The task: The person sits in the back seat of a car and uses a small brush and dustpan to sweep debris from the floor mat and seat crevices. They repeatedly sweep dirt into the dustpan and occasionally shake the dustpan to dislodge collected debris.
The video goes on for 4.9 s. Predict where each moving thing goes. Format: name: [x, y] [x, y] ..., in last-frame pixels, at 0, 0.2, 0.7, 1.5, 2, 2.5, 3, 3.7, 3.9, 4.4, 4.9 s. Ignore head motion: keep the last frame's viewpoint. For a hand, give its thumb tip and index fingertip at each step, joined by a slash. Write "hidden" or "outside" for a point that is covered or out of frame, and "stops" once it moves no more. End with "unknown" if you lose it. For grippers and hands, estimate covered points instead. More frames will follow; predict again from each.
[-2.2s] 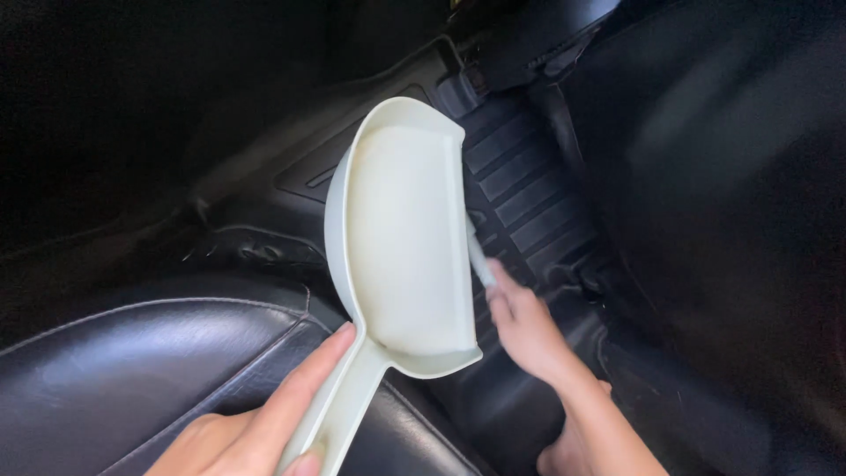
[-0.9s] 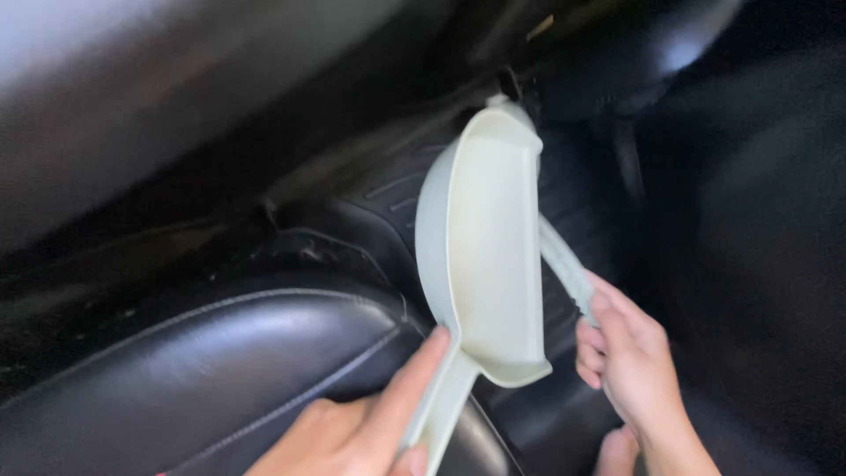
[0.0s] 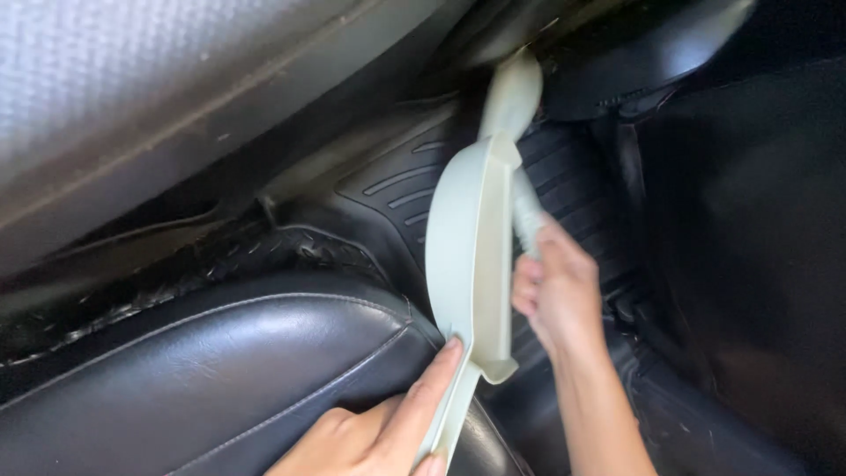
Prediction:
pale green dustpan: [471, 278] [478, 276] [465, 269] [453, 258] [439, 251] [452, 261] [462, 268] [465, 262] [466, 266] [467, 270] [463, 257]
pale green hand brush with dark bristles: [516, 152] [550, 134] [546, 163] [527, 337] [507, 386] [532, 404] [515, 411] [603, 254] [551, 218] [547, 200] [373, 191]
left hand: [434, 452]/[451, 348] [429, 458]/[449, 355] [420, 442]/[429, 321] [369, 413]/[395, 303] [351, 414]/[382, 306] [364, 415]/[396, 305] [384, 424]/[411, 309] [410, 426]/[426, 309] [410, 429]/[428, 312] [415, 428]/[433, 312] [422, 425]/[436, 305]
right hand: [542, 233]/[528, 213] [573, 237]/[567, 205] [559, 250]/[556, 222] [591, 379]/[568, 352] [586, 435]/[561, 409] outside/[597, 462] [615, 467]/[584, 441] [621, 324]/[610, 301] [548, 283]/[550, 265] [572, 266]/[564, 247] [492, 282]/[483, 269]

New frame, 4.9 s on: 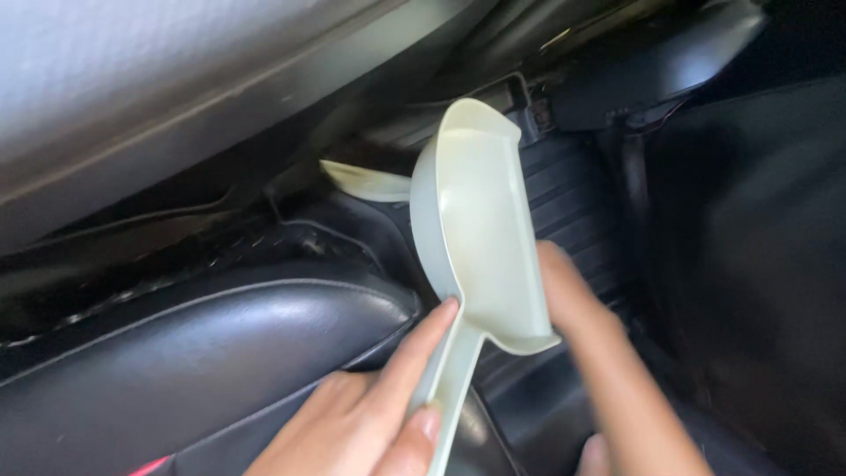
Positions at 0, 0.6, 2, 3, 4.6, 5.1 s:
pale green dustpan: [478, 249] [465, 243] [489, 244] [536, 311] [520, 317] [517, 296]
pale green hand brush with dark bristles: [386, 186] [521, 265] [522, 337] [614, 333] [550, 392] [569, 295]
left hand: [435, 409]/[449, 295] [421, 408]/[435, 293] [404, 378]/[436, 283] [442, 443]/[484, 336] [441, 438]/[482, 348] [450, 439]/[488, 339]
right hand: [499, 280]/[490, 267] [534, 309]/[529, 289] [548, 355]/[537, 338] [620, 409]/[619, 418] [599, 469]/[607, 475] [624, 355]/[592, 361]

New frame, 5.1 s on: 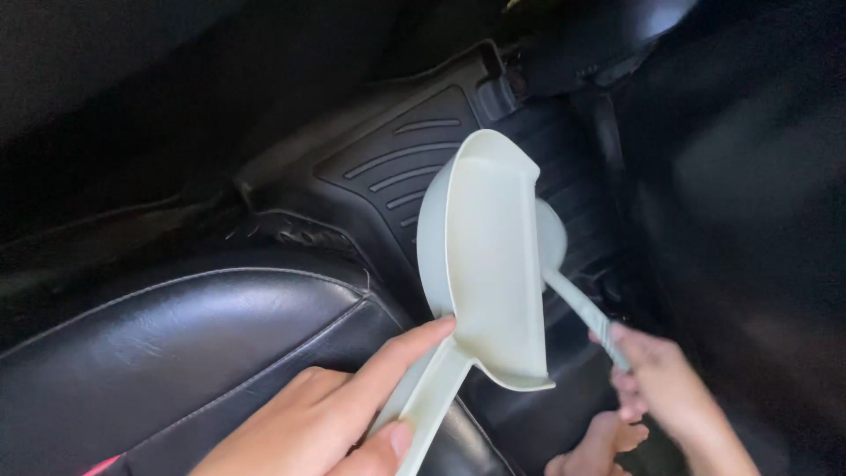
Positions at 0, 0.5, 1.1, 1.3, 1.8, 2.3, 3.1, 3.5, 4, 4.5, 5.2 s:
pale green dustpan: [482, 275] [440, 272] hidden outside hidden hidden hidden outside [477, 268] [464, 258] [428, 234]
pale green hand brush with dark bristles: [555, 271] [544, 237] [591, 320] [577, 362] [740, 415] [631, 391] [567, 316] [552, 301] [478, 236] [477, 242] [358, 224]
left hand: [414, 425]/[456, 321] [398, 399]/[435, 295] [387, 378]/[442, 305] [373, 382]/[398, 285] [500, 473]/[495, 389] [531, 463]/[507, 402] outside/[542, 452] [394, 445]/[407, 400] [449, 284]/[403, 295] [476, 357]/[440, 340] [468, 353]/[437, 340]
right hand: [611, 328]/[582, 336] [608, 314]/[578, 316] [649, 438]/[613, 413] outside/[629, 463] outside outside outside/[581, 412] [561, 425]/[568, 367] [500, 337]/[507, 304] [534, 315]/[532, 294] [464, 266]/[451, 242]

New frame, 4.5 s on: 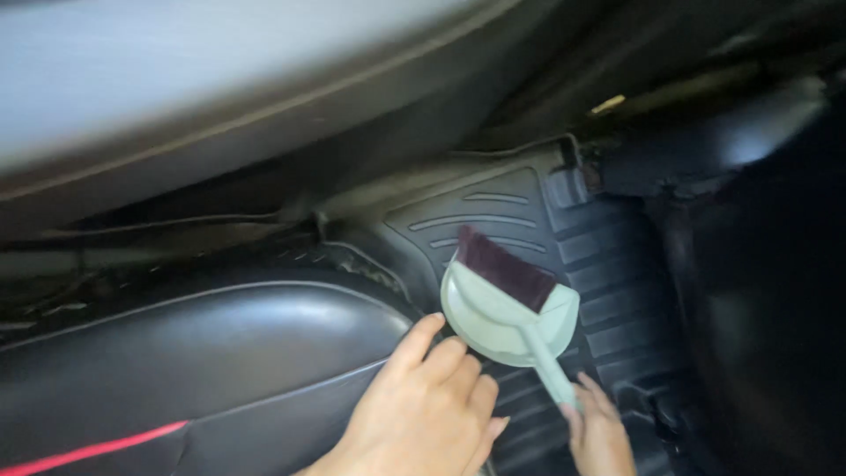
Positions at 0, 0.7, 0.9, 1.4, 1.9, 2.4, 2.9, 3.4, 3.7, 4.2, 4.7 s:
pale green dustpan: [509, 325] [505, 287] stops
pale green hand brush with dark bristles: [520, 315] [417, 268] [357, 248] [364, 262] [395, 235] [434, 227] [523, 211] [561, 213] [540, 262] [519, 245] [389, 230]
left hand: [505, 426]/[471, 399] [498, 419]/[470, 397] [493, 420]/[464, 400] [498, 415]/[470, 400] [510, 430]/[485, 387] [504, 426]/[467, 399] [502, 427]/[464, 403] [512, 430]/[470, 409] [503, 426]/[466, 410] [503, 423]/[468, 411] [515, 421]/[479, 405]
right hand: [565, 407]/[567, 384] [507, 334]/[500, 306] [441, 283]/[409, 255] [436, 299]/[431, 283] [480, 308]/[461, 273] [508, 282]/[498, 266] [564, 255]/[565, 242] [609, 289]/[606, 258] [575, 323]/[571, 309] [561, 310]/[547, 282] [463, 278]/[429, 252]

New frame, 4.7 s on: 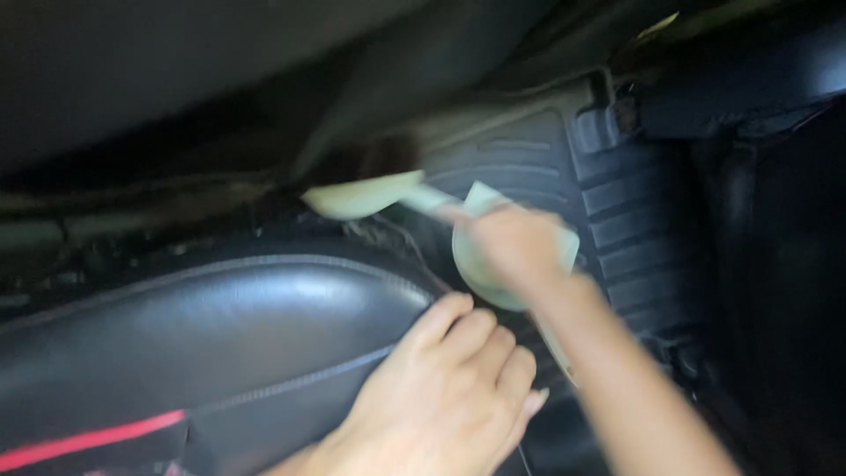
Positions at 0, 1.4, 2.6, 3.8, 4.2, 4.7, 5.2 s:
pale green hand brush with dark bristles: [394, 190] [630, 231] [609, 254] [709, 349] [669, 308] [619, 280] [620, 248]
left hand: [546, 399]/[504, 382] [524, 400]/[483, 389] [514, 401]/[476, 388] [518, 394]/[488, 382] [520, 399]/[489, 386] [532, 406]/[497, 389] [523, 403]/[488, 389]
right hand: [477, 239]/[439, 212] [655, 323]/[656, 294] [635, 330]/[626, 300] [689, 389]/[686, 370] [678, 382]/[675, 359] [657, 368]/[647, 344] [648, 316]/[635, 288]

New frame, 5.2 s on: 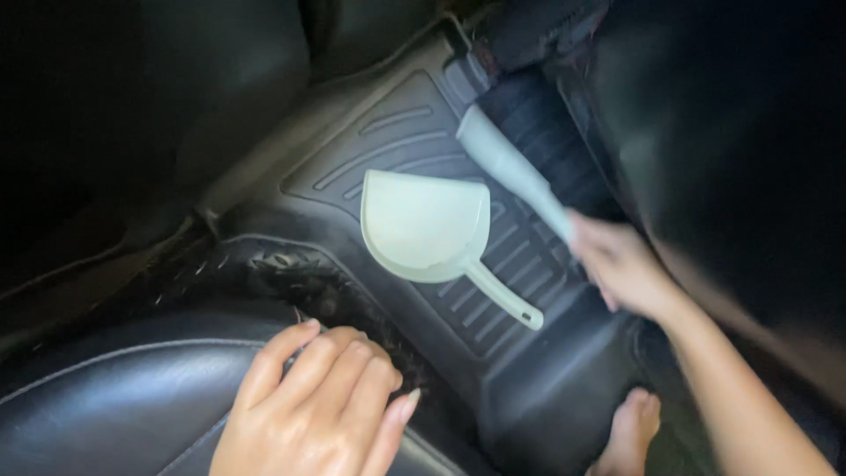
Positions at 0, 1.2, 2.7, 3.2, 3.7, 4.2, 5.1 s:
pale green hand brush with dark bristles: [526, 181] [452, 152] [372, 178] [435, 165] [407, 161] [410, 190] [411, 170]
left hand: [412, 388]/[387, 383] [415, 355]/[382, 377] outside [354, 300]/[335, 247] [367, 337]/[323, 236] [355, 323]/[315, 237] [362, 332]/[317, 229]
right hand: [568, 239]/[553, 215] [504, 210]/[496, 189] [459, 225]/[450, 201] [498, 222]/[490, 204] [462, 209]/[487, 211] [462, 236]/[489, 245] [489, 236]/[479, 203]

